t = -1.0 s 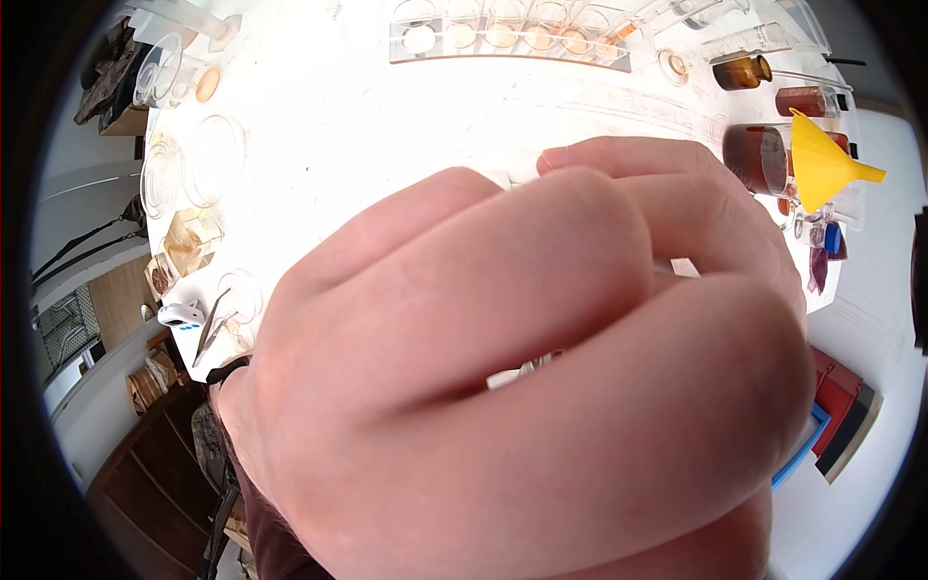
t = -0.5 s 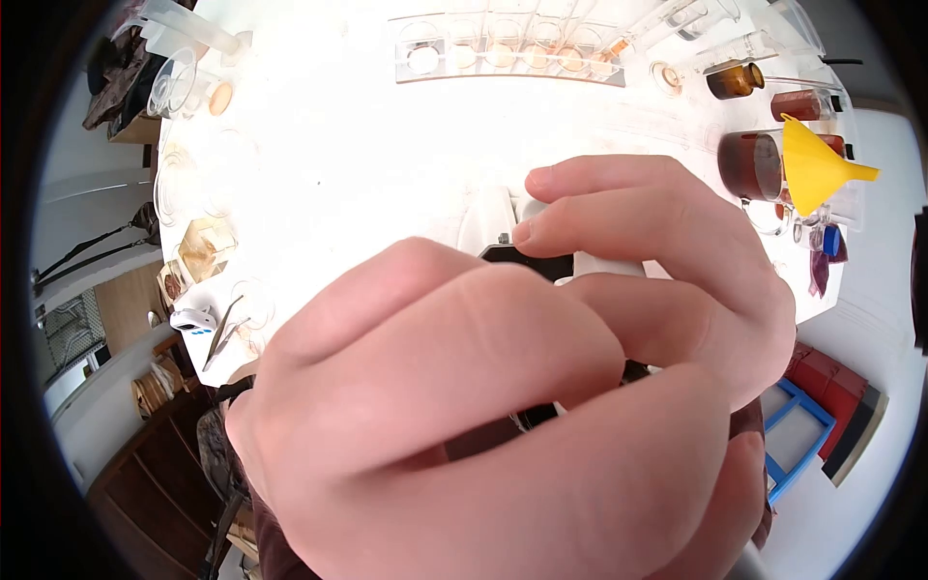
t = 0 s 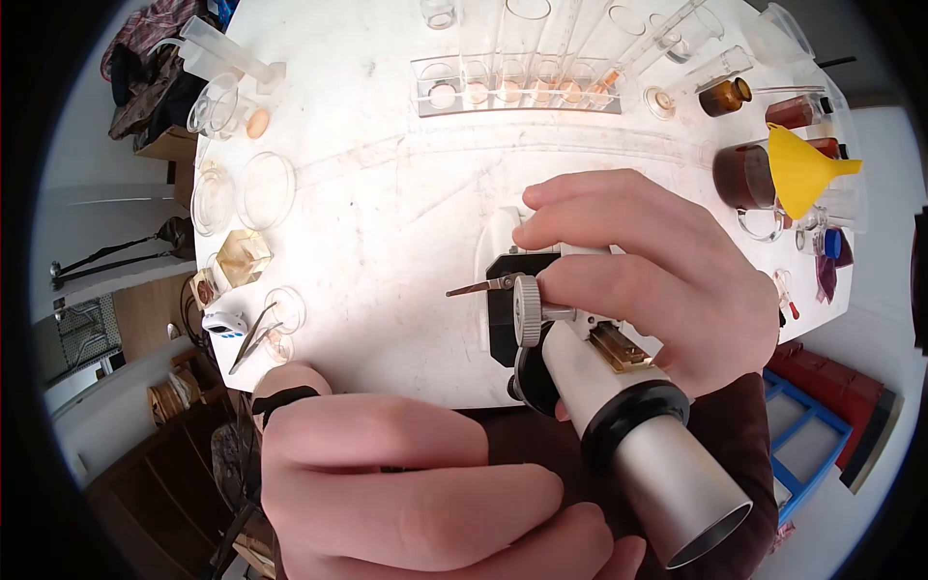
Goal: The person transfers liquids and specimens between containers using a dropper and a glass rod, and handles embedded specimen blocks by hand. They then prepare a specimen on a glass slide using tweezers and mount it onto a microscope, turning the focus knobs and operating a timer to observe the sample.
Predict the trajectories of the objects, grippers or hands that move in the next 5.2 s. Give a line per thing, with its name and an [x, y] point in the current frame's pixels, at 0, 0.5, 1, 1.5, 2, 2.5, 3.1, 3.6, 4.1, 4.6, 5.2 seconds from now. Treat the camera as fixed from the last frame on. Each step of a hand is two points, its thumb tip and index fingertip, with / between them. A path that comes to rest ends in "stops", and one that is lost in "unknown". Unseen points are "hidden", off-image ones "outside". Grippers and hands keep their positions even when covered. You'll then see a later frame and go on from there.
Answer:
right hand: [562, 381]/[564, 286] [552, 396]/[558, 281] [556, 402]/[551, 282] [556, 396]/[552, 282] [583, 370]/[558, 290] [586, 400]/[542, 290] [579, 382]/[549, 284] [585, 347]/[553, 281] [558, 308]/[568, 274] [533, 296]/[576, 277] [524, 312]/[574, 276]

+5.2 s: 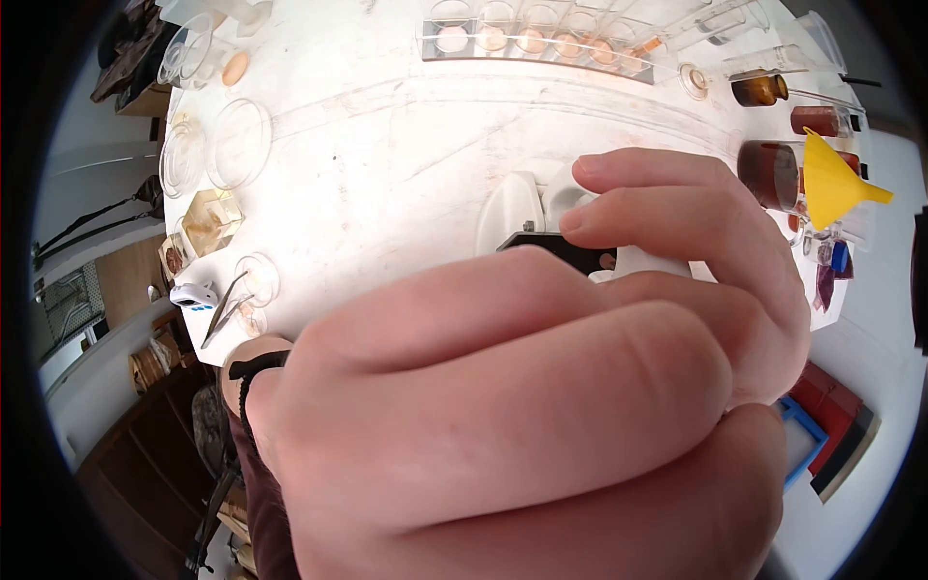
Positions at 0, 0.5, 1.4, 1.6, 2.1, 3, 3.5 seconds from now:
left hand: [691, 401]/[702, 379] [706, 401]/[718, 379] [721, 402]/[733, 378] [724, 402]/[736, 378] [729, 397]/[740, 372] [730, 399]/[741, 365] [713, 397]/[722, 361]
right hand: [571, 337]/[639, 290] [576, 323]/[635, 280] [585, 309]/[637, 289] [582, 296]/[635, 286] [588, 290]/[638, 286] [589, 348]/[627, 288] [589, 359]/[632, 285]

